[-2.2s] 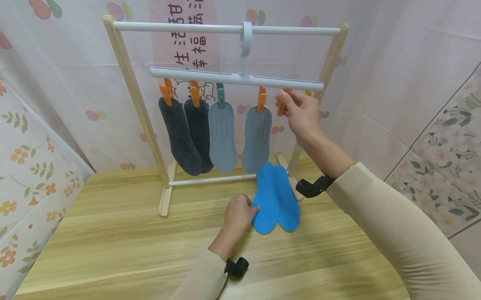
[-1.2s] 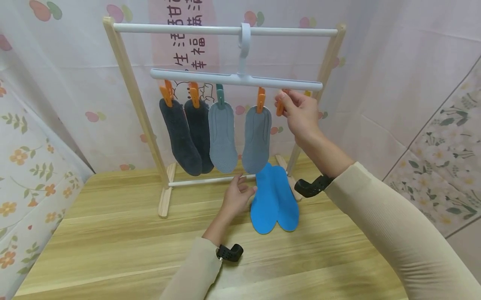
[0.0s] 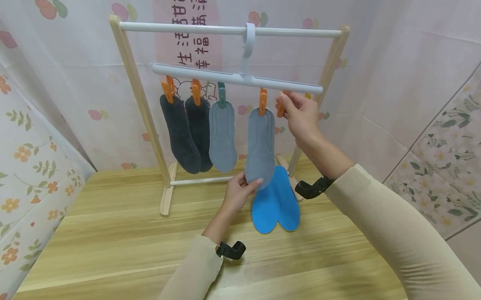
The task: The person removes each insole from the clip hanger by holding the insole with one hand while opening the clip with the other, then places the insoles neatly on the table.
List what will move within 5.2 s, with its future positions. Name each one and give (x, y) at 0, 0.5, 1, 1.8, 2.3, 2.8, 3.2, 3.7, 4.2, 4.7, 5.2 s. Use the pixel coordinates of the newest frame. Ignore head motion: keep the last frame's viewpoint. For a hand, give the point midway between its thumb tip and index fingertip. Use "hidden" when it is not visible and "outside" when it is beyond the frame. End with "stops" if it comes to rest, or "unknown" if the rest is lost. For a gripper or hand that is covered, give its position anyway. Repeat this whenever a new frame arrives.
light gray insole: (261, 148) (261, 150) (259, 150) (261, 151) (261, 151) (260, 151) (260, 150) (259, 150) (258, 155) (264, 169) (256, 185)
left hand: (261, 176) (262, 180) (260, 178) (260, 178) (260, 178) (261, 178) (259, 177) (256, 177) (255, 184) (258, 197) (253, 207)
right hand: (282, 93) (280, 95) (282, 95) (274, 130) (265, 100) (267, 91) stops

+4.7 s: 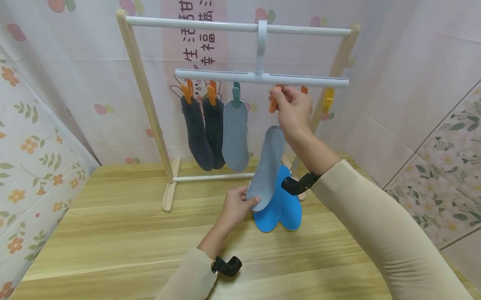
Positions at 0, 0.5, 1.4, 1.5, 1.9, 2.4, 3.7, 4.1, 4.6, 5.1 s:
light gray insole: (268, 168) (260, 183) (250, 191) stops
left hand: (261, 196) (256, 206) (248, 211) (247, 211) (245, 210) (241, 185) (242, 169) (239, 170) stops
right hand: (274, 87) (273, 87) (274, 87) (274, 87) (275, 86) (276, 87) (273, 89) (269, 91) (256, 124) (239, 93)

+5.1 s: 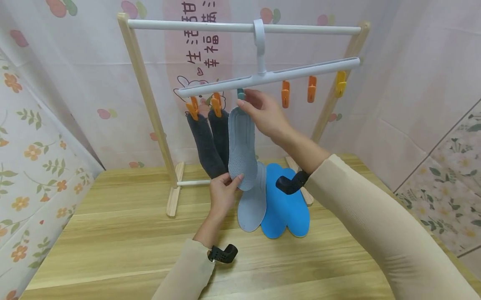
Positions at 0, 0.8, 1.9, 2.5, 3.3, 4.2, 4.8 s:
light gray insole: (242, 148) (242, 149) (248, 179) (241, 190) (236, 194) (238, 198) (238, 198)
left hand: (245, 176) (244, 176) (243, 205) (238, 210) (231, 215) (239, 186) (220, 170)
right hand: (243, 95) (238, 90) (237, 90) (232, 90) stops

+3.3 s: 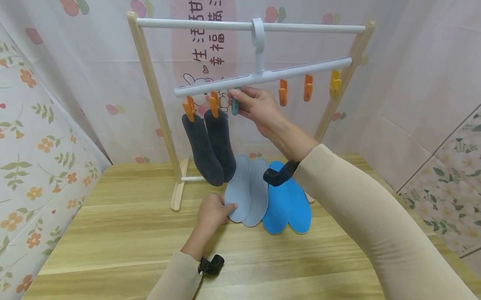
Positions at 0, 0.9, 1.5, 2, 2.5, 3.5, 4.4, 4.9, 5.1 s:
dark charcoal insole: (220, 145) (220, 145) (220, 145) (223, 144) (222, 145) (226, 156) (224, 159) stops
left hand: (234, 211) (241, 183) (224, 167) (229, 165) (220, 163) (226, 169) (224, 171) stops
right hand: (234, 89) (234, 89) (234, 90) (236, 91) (235, 91) (243, 91) (212, 105) (213, 102) (214, 100)

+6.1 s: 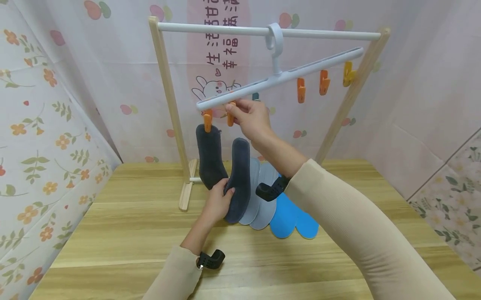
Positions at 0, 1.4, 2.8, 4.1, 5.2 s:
dark charcoal insole: (239, 181) (237, 190) stops
dark charcoal insole: (210, 156) (210, 156) (211, 160) (211, 166) (209, 169)
left hand: (237, 185) (232, 193) (208, 169) (209, 178) (207, 181)
right hand: (228, 102) (222, 101) (225, 103) (207, 116) (207, 107)

